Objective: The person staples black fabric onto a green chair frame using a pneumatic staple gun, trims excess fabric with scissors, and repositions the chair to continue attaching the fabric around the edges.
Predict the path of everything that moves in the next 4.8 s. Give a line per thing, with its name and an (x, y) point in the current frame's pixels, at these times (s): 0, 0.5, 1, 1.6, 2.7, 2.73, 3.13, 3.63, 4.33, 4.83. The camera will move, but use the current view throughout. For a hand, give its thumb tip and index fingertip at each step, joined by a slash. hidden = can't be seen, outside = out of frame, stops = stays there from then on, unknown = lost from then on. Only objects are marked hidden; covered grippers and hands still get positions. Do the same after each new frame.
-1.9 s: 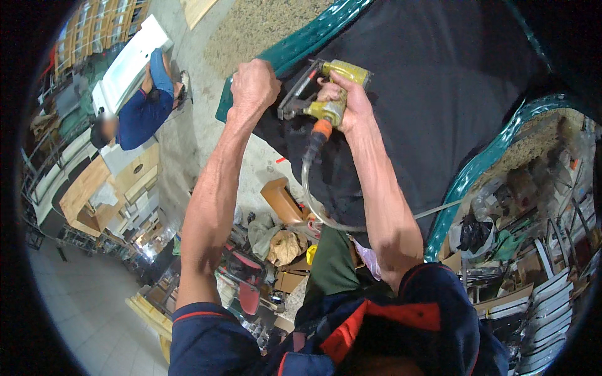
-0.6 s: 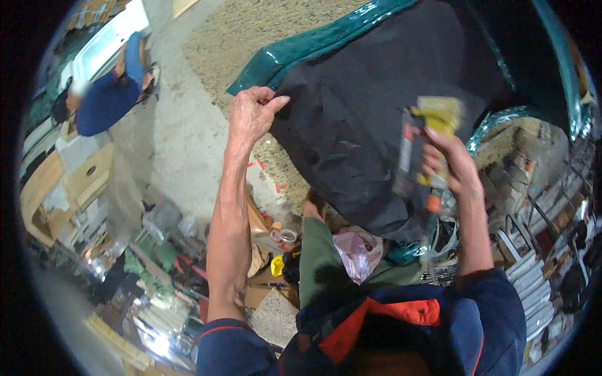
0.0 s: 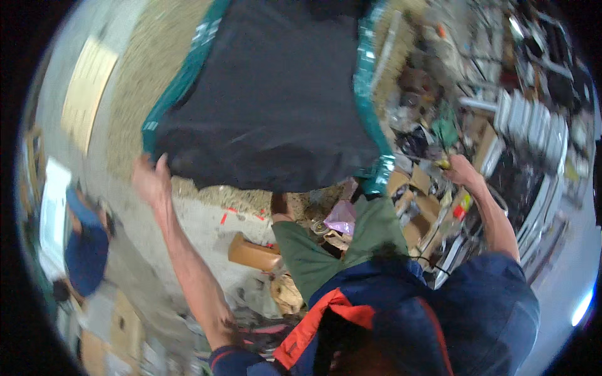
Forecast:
yellow pneumatic staple gun: (442, 160) (417, 166) (381, 132) (382, 200) (365, 222) (367, 221) (396, 182) (383, 121) (376, 128) hidden
long steel ruler: (386, 52) (386, 52) (386, 52) (386, 52) (460, 63) (458, 71) (469, 95) hidden hidden hidden
large black fabric sheet: (273, 103) (281, 78) (264, 88) stops
left hand: (167, 154)/(155, 158) (320, 172)/(293, 143) (301, 170)/(283, 136) (372, 94)/(367, 86) (469, 47)/(466, 44) (471, 54)/(467, 50) (426, 130)/(420, 128) (383, 170)/(377, 166) (362, 230)/(356, 228) (300, 246)/(297, 243)
right hand: (446, 172)/(449, 165) (419, 175)/(419, 165) (382, 138)/(383, 132) (382, 202)/(384, 201) (363, 226)/(367, 222) (364, 224)/(368, 221) (393, 193)/(399, 184) (381, 132)/(379, 123) (375, 143)/(373, 134) (386, 195)/(387, 197)

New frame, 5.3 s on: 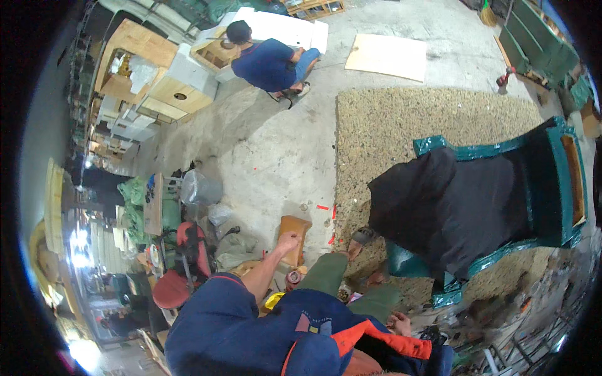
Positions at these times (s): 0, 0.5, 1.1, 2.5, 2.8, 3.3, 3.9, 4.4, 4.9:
left hand: (301, 239)/(300, 240) (313, 281)/(313, 282) (315, 299)/(316, 300) (255, 259)/(256, 261) (254, 254)/(257, 254) (256, 248)/(259, 249) (228, 254)/(230, 253) (187, 260)/(182, 260) (181, 260)/(181, 259)
right hand: (392, 318)/(393, 312) (424, 318)/(425, 311) (467, 292)/(468, 286) (375, 275)/(381, 272) (337, 270)/(343, 266) (112, 183)/(59, 87) (166, 164)/(166, 126) (245, 223)/(252, 217) (235, 218)/(243, 215)

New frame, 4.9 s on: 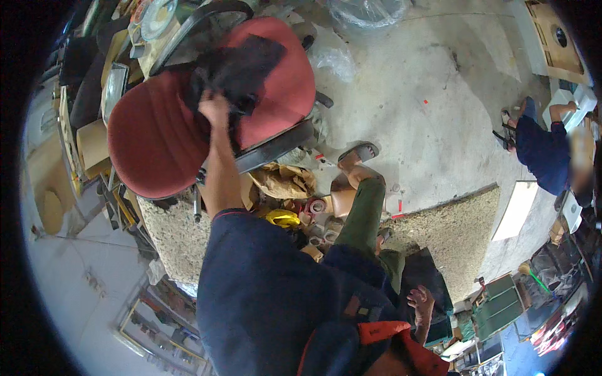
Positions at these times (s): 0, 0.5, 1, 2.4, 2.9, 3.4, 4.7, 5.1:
bunch of black fabric scraps: (233, 75) (197, 85) (238, 75) (297, 116) hidden hidden hidden hidden
left hand: (218, 95)/(217, 92) (184, 112)/(168, 111) (279, 73)/(271, 70) (345, 171)/(346, 160) (429, 235)/(431, 220) (428, 292)/(432, 283) (403, 333)/(405, 333) (396, 330)/(399, 332)
right hand: (417, 292)/(419, 287) (429, 268)/(431, 261) (425, 265)/(428, 259) (358, 281)/(358, 280) (342, 288)/(337, 287) (360, 304)/(356, 303) (299, 284)/(294, 281) (295, 279)/(294, 273)

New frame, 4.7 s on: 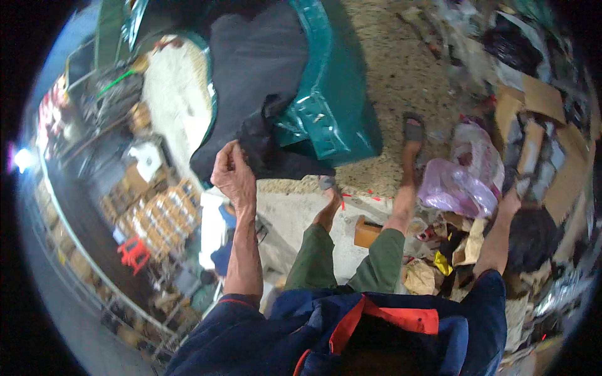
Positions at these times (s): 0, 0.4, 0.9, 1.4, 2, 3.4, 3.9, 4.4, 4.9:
large black fabric sheet: (254, 89) (251, 97) (253, 107) (272, 108) (263, 96) stops
large black scissors: (509, 180) (508, 177) (510, 168) hidden hidden hidden hidden hidden (394, 111)
left hand: (239, 147)/(235, 142) (265, 136)/(252, 129) (259, 149)/(251, 147) (292, 142)/(290, 140) (337, 289)/(340, 292) (376, 285)/(385, 285) (404, 292)/(413, 292) (422, 298)/(428, 299) (300, 175)/(318, 165)
right hand: (507, 182)/(510, 187) (513, 173)/(509, 174) (507, 186)/(513, 180) (478, 222)/(470, 230) (366, 274)/(371, 281) unknown

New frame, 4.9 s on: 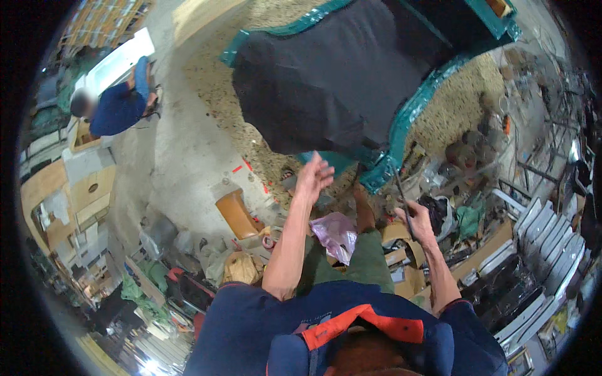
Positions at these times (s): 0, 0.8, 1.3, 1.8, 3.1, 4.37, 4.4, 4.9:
large black fabric sheet: (329, 80) (332, 78) (331, 94) (327, 108) (324, 93) (325, 105) (323, 104) (323, 88)
large black scissors: (404, 205) (405, 201) (400, 202) (390, 193) (385, 173) (350, 144) (347, 141) (307, 94)
left hand: (313, 157)/(319, 161) (321, 149)/(327, 149) (316, 161)/(322, 155) (328, 164)/(332, 164) (334, 166)/(343, 173) (327, 178)/(334, 174) (327, 180)/(335, 176) (320, 191)/(330, 194)
right hand: (397, 211)/(402, 203) (396, 210)/(404, 205) (391, 209)/(398, 204) (380, 201)/(390, 197) (376, 184)/(389, 182) (340, 148)/(354, 151) (337, 146)/(351, 148) (289, 96)/(309, 103)

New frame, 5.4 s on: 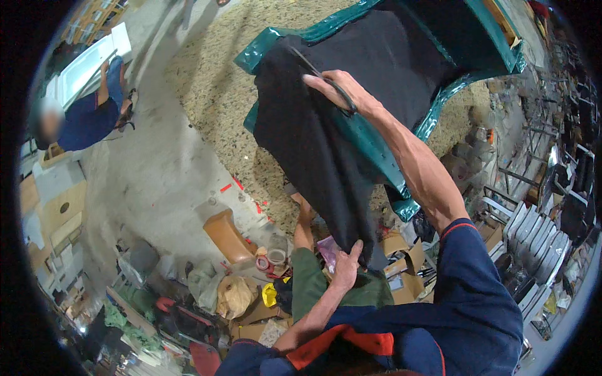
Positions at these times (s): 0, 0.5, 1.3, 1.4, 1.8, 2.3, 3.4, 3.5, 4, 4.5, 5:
large black fabric sheet: (343, 103) (349, 93) (365, 75) (369, 72) (365, 67) (373, 64) (387, 96) stops
black fabric offcut: hidden hidden (251, 131) (253, 126) (252, 128) (258, 131) (373, 237) (386, 246) (399, 242) (411, 238) (410, 247)
large black scissors: (324, 79) (300, 66) (330, 105) (327, 95) (316, 79) (308, 71) (416, 263) (424, 258) (426, 241) (426, 245) (425, 262)
left hand: (357, 241)/(357, 243) (343, 257)/(346, 263) (286, 79)/(263, 77) (284, 81)/(272, 80) (273, 78)/(270, 77) (276, 83)/(274, 85) (393, 262)/(392, 255) (407, 263)/(404, 256) (377, 232)/(373, 228) (365, 235)/(358, 231) (419, 254)/(410, 245)
right hand: (304, 81)/(320, 92) (281, 66)/(300, 75) (319, 114)/(332, 118) (315, 104)/(329, 109) (303, 90)/(317, 94) (293, 76)/(308, 80) (401, 271)/(409, 255) (413, 262)/(417, 250) (425, 246)/(426, 247) (422, 252)/(425, 249) (423, 266)/(418, 262)

